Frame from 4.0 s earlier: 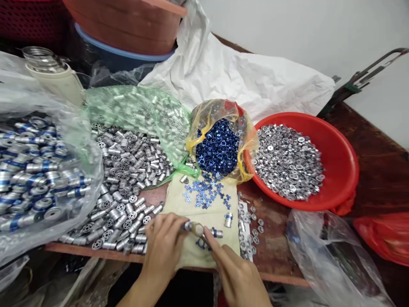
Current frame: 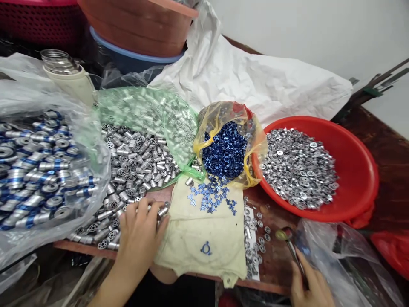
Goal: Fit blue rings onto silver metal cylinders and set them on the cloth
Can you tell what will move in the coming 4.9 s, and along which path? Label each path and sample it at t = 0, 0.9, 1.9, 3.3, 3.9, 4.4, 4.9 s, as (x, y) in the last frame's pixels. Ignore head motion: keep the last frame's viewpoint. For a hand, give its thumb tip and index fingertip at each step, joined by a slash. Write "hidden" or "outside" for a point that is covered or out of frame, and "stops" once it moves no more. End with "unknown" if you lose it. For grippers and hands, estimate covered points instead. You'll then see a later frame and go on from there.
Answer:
small mallet: (293, 252) (304, 268) stops
silver metal cylinder: hidden hidden (201, 235) (205, 240) (209, 242) (208, 238) (211, 238)
blue ring: hidden (215, 181) (204, 238) (204, 241) (208, 242) (206, 239) (210, 239)
left hand: (158, 215)/(155, 207) (185, 199)/(183, 198) (197, 233)/(204, 233) (204, 246)/(204, 240) (210, 247)/(208, 242) (207, 243)/(206, 238) (215, 242)/(212, 239)
right hand: (294, 263)/(300, 247) (216, 183)/(213, 186) (212, 243)/(208, 231) (257, 259)/(252, 247) (261, 268)/(261, 240) (257, 230)/(254, 218) (258, 232)/(253, 224)

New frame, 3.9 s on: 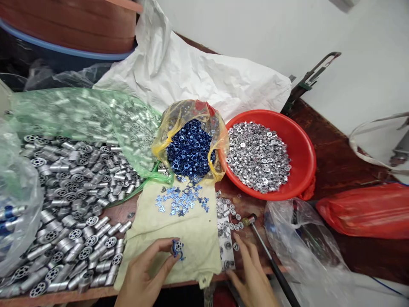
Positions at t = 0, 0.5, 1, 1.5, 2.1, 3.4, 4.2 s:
silver metal cylinder: (178, 247) (177, 244) (177, 243) (173, 239) (177, 244) (173, 241) (178, 248)
silver end cap: hidden hidden hidden (184, 230) (184, 243) hidden hidden
left hand: (178, 253)/(177, 248) (175, 250)/(176, 244) (180, 247)/(180, 244) (176, 246)/(176, 243) (169, 249)/(178, 236) (172, 244)/(174, 236) (176, 252)/(182, 237)
right hand: (236, 257)/(233, 231) (229, 222)/(226, 211) (229, 223)/(224, 216) (190, 238)/(184, 224) (183, 247)/(179, 238) (229, 216)/(227, 213) (194, 250)/(187, 243)

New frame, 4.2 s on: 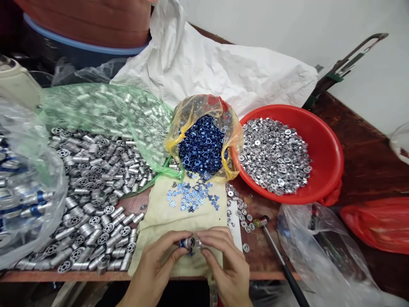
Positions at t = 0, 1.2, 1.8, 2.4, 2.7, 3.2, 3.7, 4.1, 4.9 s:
silver metal cylinder: (188, 243) (206, 229) (203, 227) stops
blue ring: (187, 243) (204, 232) (201, 229) stops
silver metal cylinder: hidden hidden (184, 245) (185, 236) (185, 237) (189, 242) (186, 245) (196, 264) (187, 245)
blue ring: (188, 249) (188, 249) (191, 245) (184, 238) (184, 239) (190, 242) (188, 245) (194, 263) (184, 247)
left hand: (186, 247)/(192, 233) (136, 216)/(133, 214) (175, 249)/(183, 226) (180, 243)/(184, 233) (181, 244)/(183, 235) (185, 243)/(192, 236) (181, 248)/(191, 241) (182, 258)/(192, 251) (187, 250)/(189, 240)
right hand: (205, 248)/(198, 240) (207, 246)/(209, 228) (189, 250)/(187, 239) (237, 210)/(230, 204) (235, 215)/(230, 213) (202, 250)/(195, 240) (202, 251)/(190, 239) (195, 273)/(187, 265) (242, 225)/(242, 225)

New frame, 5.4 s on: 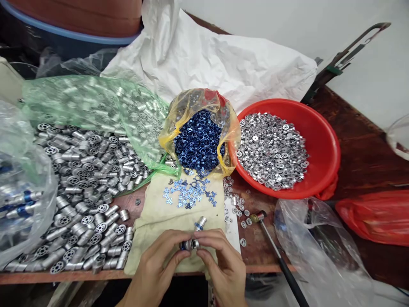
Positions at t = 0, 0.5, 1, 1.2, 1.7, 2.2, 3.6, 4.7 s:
silver metal cylinder: (188, 245) (189, 249) (201, 235) stops
blue ring: (185, 246) (193, 241) (201, 237) stops
silver metal cylinder: hidden hidden hidden hidden (173, 225) (185, 245) (183, 240) (188, 257)
blue ring: hidden hidden hidden (196, 188) (185, 227) (190, 245) (184, 240) (185, 256)
left hand: (185, 249)/(194, 239) (194, 256)/(196, 251) (131, 185)/(133, 184) (134, 192)/(135, 188) (172, 230)/(177, 215) (184, 244)/(184, 247) (176, 241)/(179, 238) (179, 253)/(185, 248)
right hand: (202, 249)/(198, 244) (191, 264)/(191, 238) (202, 234)/(206, 216) (199, 192)/(194, 191) (191, 229)/(186, 218) (192, 250)/(188, 238) (198, 248)/(190, 237) (194, 262)/(182, 248)

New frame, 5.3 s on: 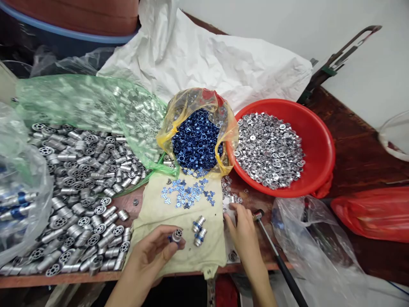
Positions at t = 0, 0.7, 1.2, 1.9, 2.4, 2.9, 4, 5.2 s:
silver metal cylinder: (177, 235) (186, 239) (180, 231) (177, 234) (177, 235) (214, 220) (206, 220) (206, 220)
blue ring: (174, 239) (185, 246) (177, 235) (172, 236) (173, 238) (214, 222) hidden (205, 223)
silver metal cylinder: hidden hidden hidden hidden hidden hidden (174, 236) (169, 243)
blue ring: hidden hidden hidden hidden hidden hidden (180, 236) (166, 244)
left hand: (180, 240)/(181, 236) (186, 237)/(190, 238) (181, 234)/(185, 228) (176, 240)/(180, 228) (175, 241)/(178, 231) (143, 210)/(145, 195) (174, 239)/(183, 215) (164, 239)/(167, 241)
right hand: (228, 214)/(228, 209) (230, 208)/(227, 202) (195, 234)/(189, 230) (195, 233)/(190, 231) (193, 239)/(185, 232) (211, 232)/(215, 220) (183, 239)/(176, 229) (235, 197)/(226, 188)

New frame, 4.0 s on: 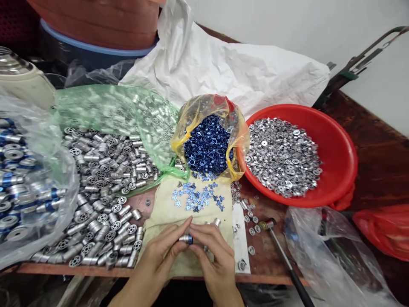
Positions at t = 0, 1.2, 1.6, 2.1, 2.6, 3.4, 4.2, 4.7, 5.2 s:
silver metal cylinder: (185, 240) (180, 246) (182, 246) (189, 237) (188, 240) (191, 256) (185, 239) (188, 235) (193, 246)
blue ring: (190, 240) (177, 246) (180, 247) (188, 240) (186, 241) (188, 255) (182, 244) (186, 240) (190, 247)
silver end cap: hidden hidden hidden hidden hidden hidden hidden (207, 232) (201, 240)
left hand: (184, 242)/(193, 219) (176, 242)/(178, 243) (178, 243)/(180, 245) (184, 238)/(187, 235) (183, 238)/(183, 239) (185, 248)/(188, 249) (184, 243)/(187, 231) (188, 238)/(192, 230) (192, 253)/(198, 238)
right hand: (193, 243)/(187, 233) (245, 204)/(235, 194) (263, 225)/(252, 209) (221, 244)/(213, 234) (204, 238)/(199, 226) (193, 260)/(188, 248) (251, 220)/(245, 211) (208, 241)/(204, 236) (205, 241)/(204, 242)

